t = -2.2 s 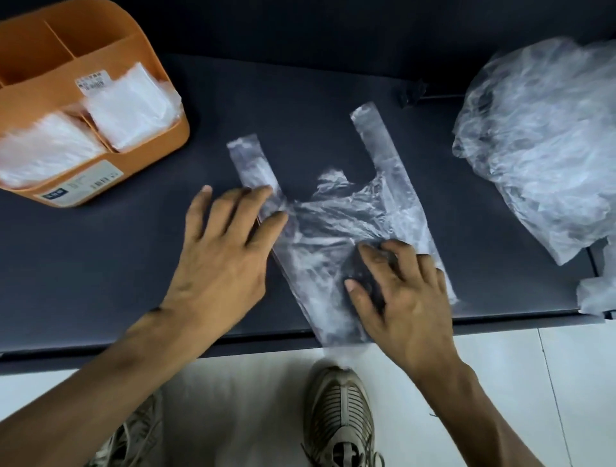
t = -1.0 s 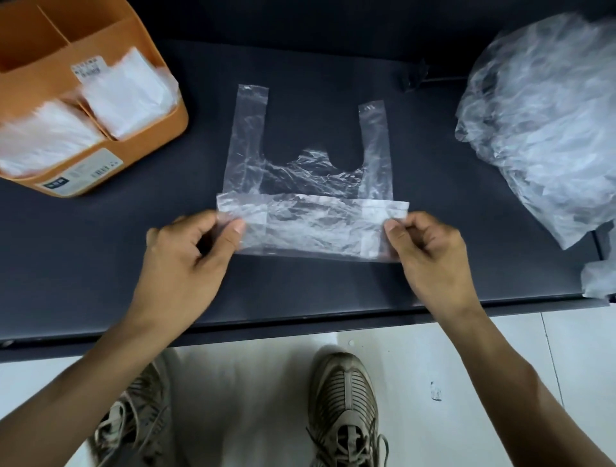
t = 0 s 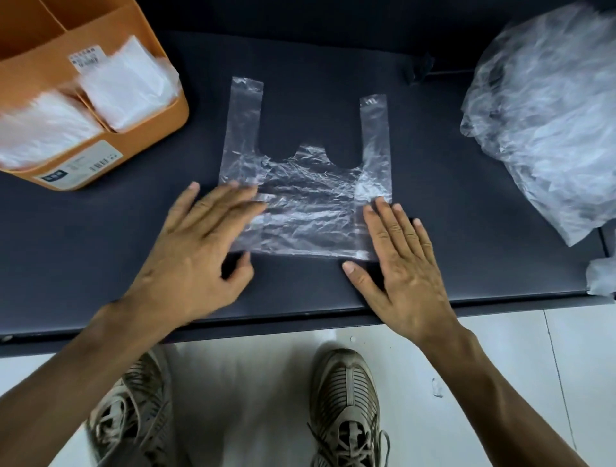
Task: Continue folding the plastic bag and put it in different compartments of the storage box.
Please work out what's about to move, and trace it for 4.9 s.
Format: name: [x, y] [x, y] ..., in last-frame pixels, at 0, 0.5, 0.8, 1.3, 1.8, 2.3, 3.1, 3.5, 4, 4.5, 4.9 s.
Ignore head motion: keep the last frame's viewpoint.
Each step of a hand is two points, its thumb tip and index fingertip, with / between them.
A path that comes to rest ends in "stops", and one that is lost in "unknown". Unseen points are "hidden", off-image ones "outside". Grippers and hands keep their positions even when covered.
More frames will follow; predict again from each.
clear plastic bag: [308, 210] [312, 225] [314, 219] [306, 216] [302, 229] [302, 237] [304, 280] [313, 224] [311, 215] [312, 200] [336, 212]
left hand: [245, 244]/[254, 202] [257, 251]/[255, 210] [237, 221]/[234, 198] [285, 250]/[276, 197] [234, 225]/[241, 210] [226, 232]/[235, 214] [247, 277]/[252, 246] [231, 208]/[243, 196] [213, 189]/[202, 170] [243, 238]/[243, 180] [251, 206]/[259, 199]
right hand: [349, 261]/[370, 209] [391, 233]/[381, 231] [390, 213]/[393, 202] [318, 246]/[330, 199] [357, 265]/[361, 218] [393, 236]/[378, 216] [339, 323]/[338, 237] [402, 239]/[390, 227] [401, 218]/[412, 207] [397, 228]/[390, 204] [418, 156]/[414, 158]

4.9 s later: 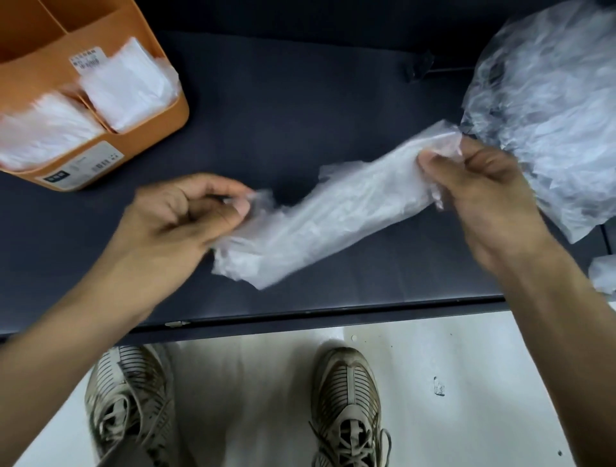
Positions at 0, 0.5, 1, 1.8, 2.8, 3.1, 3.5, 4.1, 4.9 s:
clear plastic bag: [335, 210] [326, 228] [318, 202] [306, 210] [290, 213] [288, 212] [292, 217] [296, 223] [294, 199]
left hand: [250, 204]/[258, 197] [284, 305]/[284, 239] [264, 293]/[280, 258] [289, 234]/[287, 233] [295, 243]/[298, 224] [289, 234]/[269, 196] [310, 258]/[305, 190] [284, 260]/[302, 189] [274, 189]/[277, 189]
right hand: [417, 153]/[413, 155] [371, 193]/[372, 177] [312, 274]/[308, 245] [314, 247]/[317, 235] [317, 255]/[310, 223] [315, 255]/[305, 229] [313, 255]/[303, 231] [322, 244]/[305, 213] [331, 176]/[330, 166]

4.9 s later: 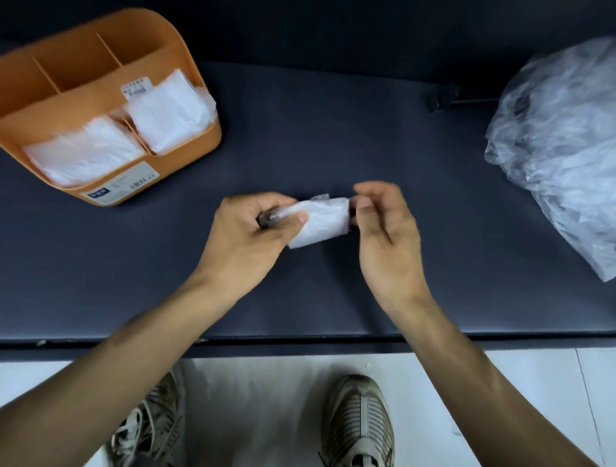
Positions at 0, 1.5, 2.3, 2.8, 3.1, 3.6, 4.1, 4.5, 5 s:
clear plastic bag: [316, 221] [236, 134] [101, 73] stops
orange storage box: [111, 108] [237, 151] [112, 111] [121, 111] stops
clear plastic bag: hidden hidden hidden hidden hidden [510, 154] [371, 199] [359, 266] [360, 271]
left hand: [297, 211]/[301, 212] [232, 226]/[250, 203] [143, 189]/[151, 173] [339, 251]/[338, 217] [346, 250]/[347, 214] [352, 257]/[354, 208] [316, 224]/[321, 233] [268, 170]/[299, 218] [362, 249]/[329, 224]
right hand: [355, 201]/[353, 190] [239, 145]/[226, 129] [311, 171]/[303, 167] [487, 227]/[499, 198] [533, 212]/[552, 185] [449, 235]/[439, 213] [412, 242]/[452, 175] [440, 223]/[414, 256] [412, 229]/[389, 240]

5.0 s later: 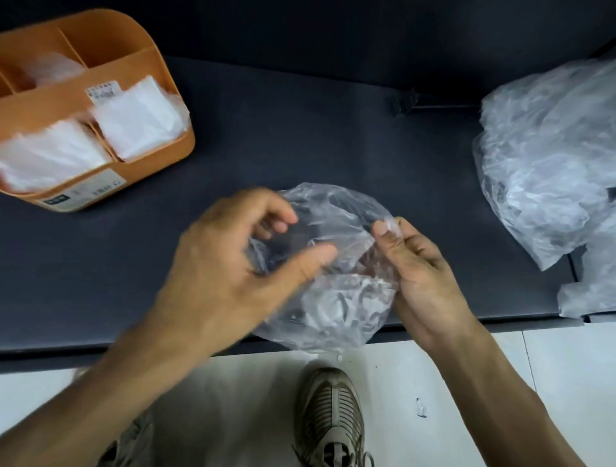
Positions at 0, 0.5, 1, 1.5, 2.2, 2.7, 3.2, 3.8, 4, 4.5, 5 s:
clear plastic bag: [327, 270] [299, 243] [312, 312] [326, 285] [308, 316] [362, 292] [381, 298] [358, 273] [349, 253] [344, 250] [359, 231]
left hand: [326, 249]/[295, 226] [224, 170]/[241, 177] [321, 191]/[324, 200] [230, 179]/[239, 188] [299, 221]/[294, 226] [258, 260]/[265, 216] [274, 282]/[261, 276] [214, 195]/[210, 177] [209, 196]/[204, 165] [285, 285]/[264, 319] [244, 286]/[228, 294]
right hand: [374, 230]/[355, 239] [369, 258]/[351, 242] [323, 217]/[324, 207] [409, 218]/[410, 237] [355, 233]/[355, 195] [407, 198]/[401, 207] [421, 207]/[415, 216] [418, 188]/[413, 207] [419, 172]/[413, 197] [431, 263]/[416, 297] [449, 255]/[460, 270]

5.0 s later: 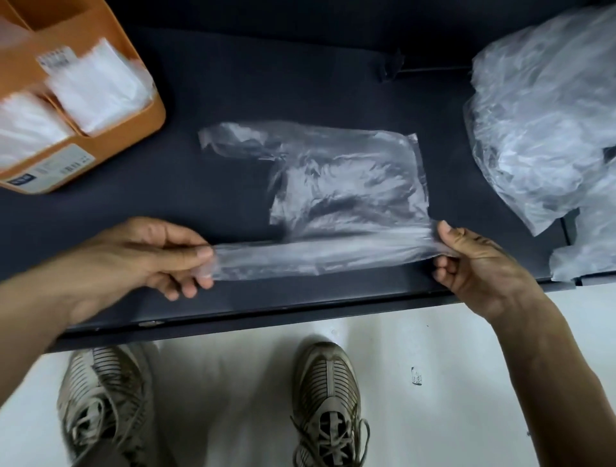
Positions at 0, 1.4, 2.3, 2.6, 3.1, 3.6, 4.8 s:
clear plastic bag: [342, 200] [330, 217] [292, 232] [291, 222] [289, 218] [292, 213] [301, 222]
left hand: [219, 259]/[210, 270] [250, 228]/[232, 210] [263, 320]/[263, 303] [259, 309]/[262, 289] [215, 238]/[211, 260] [227, 244]/[206, 221] [227, 222]/[221, 201]
right hand: [436, 221]/[448, 236] [371, 251]/[371, 249] [345, 318]/[344, 285] [370, 290]/[366, 289] [362, 239]/[360, 244] [366, 228]/[385, 222] [376, 230]/[374, 233]

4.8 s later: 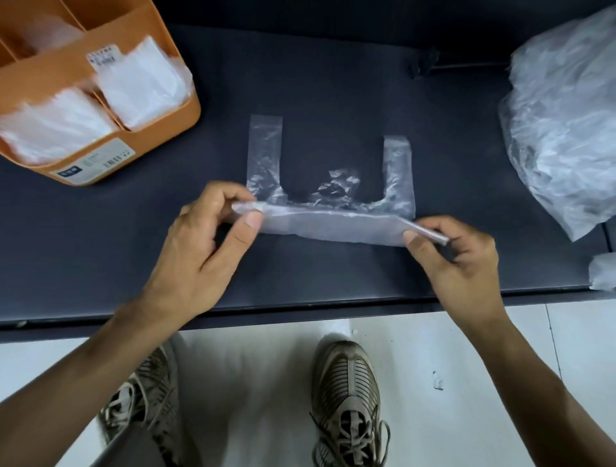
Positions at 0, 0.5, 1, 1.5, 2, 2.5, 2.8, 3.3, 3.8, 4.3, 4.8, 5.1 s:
clear plastic bag: [332, 220] [329, 216] [321, 209] [326, 226] [314, 229] [306, 237] [307, 213] [341, 235] [309, 203] [317, 196] [312, 194] [313, 191]
left hand: [262, 218]/[256, 197] [265, 217]/[254, 163] [282, 237]/[270, 186] [257, 223]/[257, 224] [253, 187]/[233, 165] [235, 213]/[227, 210] [245, 201]/[232, 168] [282, 275]/[299, 280] [290, 274]/[296, 264] [285, 240]/[296, 210] [290, 253]/[302, 232] [312, 258]/[308, 207]
right hand: [407, 230]/[405, 233] [405, 206]/[422, 188] [364, 239]/[376, 197] [403, 240]/[396, 240] [418, 203]/[415, 199] [369, 260]/[378, 256] [378, 251]/[387, 223] [440, 190]/[445, 126] [318, 288]/[322, 232] [324, 228]/[326, 215] [321, 266]/[318, 228] [335, 235]/[328, 218]

